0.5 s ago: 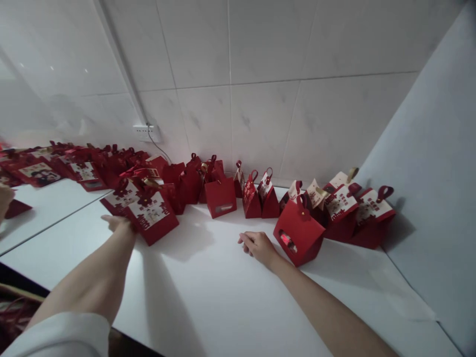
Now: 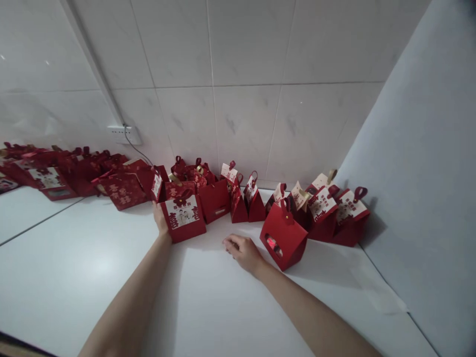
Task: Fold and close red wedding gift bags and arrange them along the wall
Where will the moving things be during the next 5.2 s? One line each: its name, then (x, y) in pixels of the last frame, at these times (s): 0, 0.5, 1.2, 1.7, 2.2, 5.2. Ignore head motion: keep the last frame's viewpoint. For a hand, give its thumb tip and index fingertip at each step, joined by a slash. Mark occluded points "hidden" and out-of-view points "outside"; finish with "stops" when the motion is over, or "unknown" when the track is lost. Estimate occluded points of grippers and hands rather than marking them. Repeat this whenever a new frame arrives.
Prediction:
plain red gift bag with window: (283, 236) (283, 236) (283, 236) (283, 236) (290, 224) (286, 199)
red gift bag with white printed flap: hidden (225, 220) (251, 205) (246, 205) (262, 213) (259, 193)
right hand: (227, 243)/(224, 246) (232, 220)/(235, 208) (264, 206)/(272, 197) (261, 224)/(268, 205) (286, 233)/(312, 217) unknown

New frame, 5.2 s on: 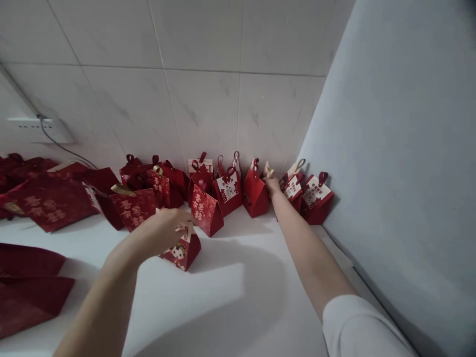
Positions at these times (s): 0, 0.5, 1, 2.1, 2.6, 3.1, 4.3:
small red gift bag with cartoon couple: (182, 248) (186, 237) (195, 234) (189, 234) (194, 238) (199, 244) (177, 230)
red window gift bag with white flap: (294, 192) (294, 192) (294, 192) (304, 135) (292, 172) (291, 167) (291, 167)
red window gift bag with white flap: (316, 200) (316, 200) (316, 200) (316, 200) (316, 200) hidden (309, 193)
red gift bag with cream flap and gold loop: (295, 173) (285, 172) (277, 172) (267, 168) stops
left hand: (183, 229)/(196, 229) (186, 230)/(194, 221) (192, 226)/(198, 233) (186, 232)/(193, 211) (180, 235)/(201, 223) (193, 234)/(188, 241) (182, 223)/(175, 233)

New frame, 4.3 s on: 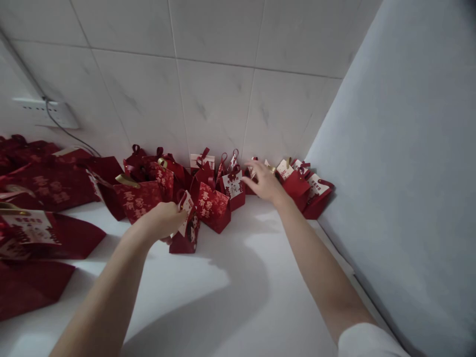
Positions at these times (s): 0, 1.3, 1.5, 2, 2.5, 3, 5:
small red floral gift bag: (213, 207) (254, 206) (257, 201) (259, 193) stops
small red gift bag with cartoon couple: (186, 226) (237, 198) (243, 195) (237, 195) stops
red floral gift bag with gold loop: (141, 199) (141, 199) (141, 199) (150, 209) (216, 208) (219, 196) (222, 194)
red gift bag with red ribbon loop: (202, 172) (202, 172) (202, 172) (202, 172) (202, 172) (202, 172) (205, 183)
right hand: (251, 178)/(250, 166) (252, 195)/(245, 188) (259, 181)/(257, 170) (202, 207)/(202, 193) (214, 220)/(221, 198) (223, 167)/(224, 165) (210, 219)/(209, 219)

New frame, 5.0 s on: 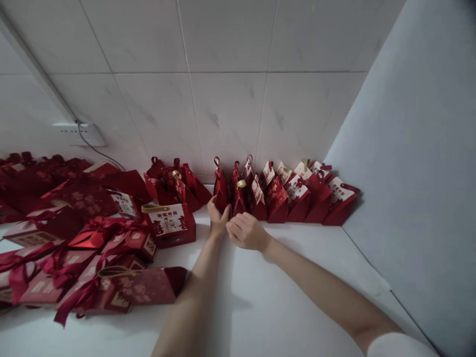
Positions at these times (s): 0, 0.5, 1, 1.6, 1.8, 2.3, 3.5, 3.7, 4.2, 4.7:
red gift bag with red ribbon loop: (221, 190) (229, 212) stops
large red floral gift bag with gold lettering: (147, 286) (147, 286) (188, 318) (270, 240) (272, 237) (281, 263) stops
large red window gift bag with bride and groom card: (170, 224) (170, 224) (170, 224) (205, 244) (223, 263) (234, 214) (282, 268) (273, 235) (282, 259) (242, 201)
left hand: (228, 205)/(216, 197) (204, 196)/(204, 185) (159, 209)/(156, 195) (186, 211)/(182, 206) (203, 217)/(199, 215) (196, 197)/(203, 187) (238, 306)/(242, 309) (231, 252)/(227, 260) (231, 247)/(238, 246) (215, 214)/(212, 201)
right hand: (229, 227)/(228, 227) (200, 262)/(201, 241) (207, 296)/(209, 289) (283, 235)/(285, 233) (279, 223)/(282, 218) (298, 244)/(272, 182) unknown

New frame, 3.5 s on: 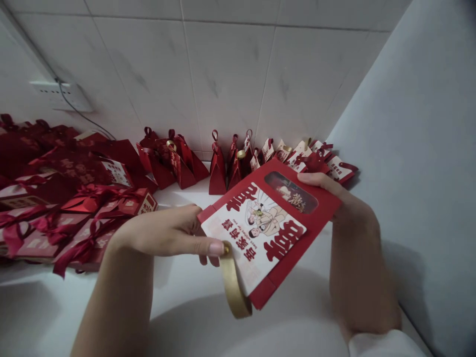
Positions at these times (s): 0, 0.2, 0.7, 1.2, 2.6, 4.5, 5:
large red window gift bag with bride and groom card: (269, 226) (263, 198) (270, 222) (234, 168) (233, 229) (237, 230) (237, 229)
left hand: (222, 255)/(227, 260) (219, 213)/(216, 222) (220, 207)/(228, 211) (205, 178)/(204, 169) (221, 183)/(222, 185) unknown

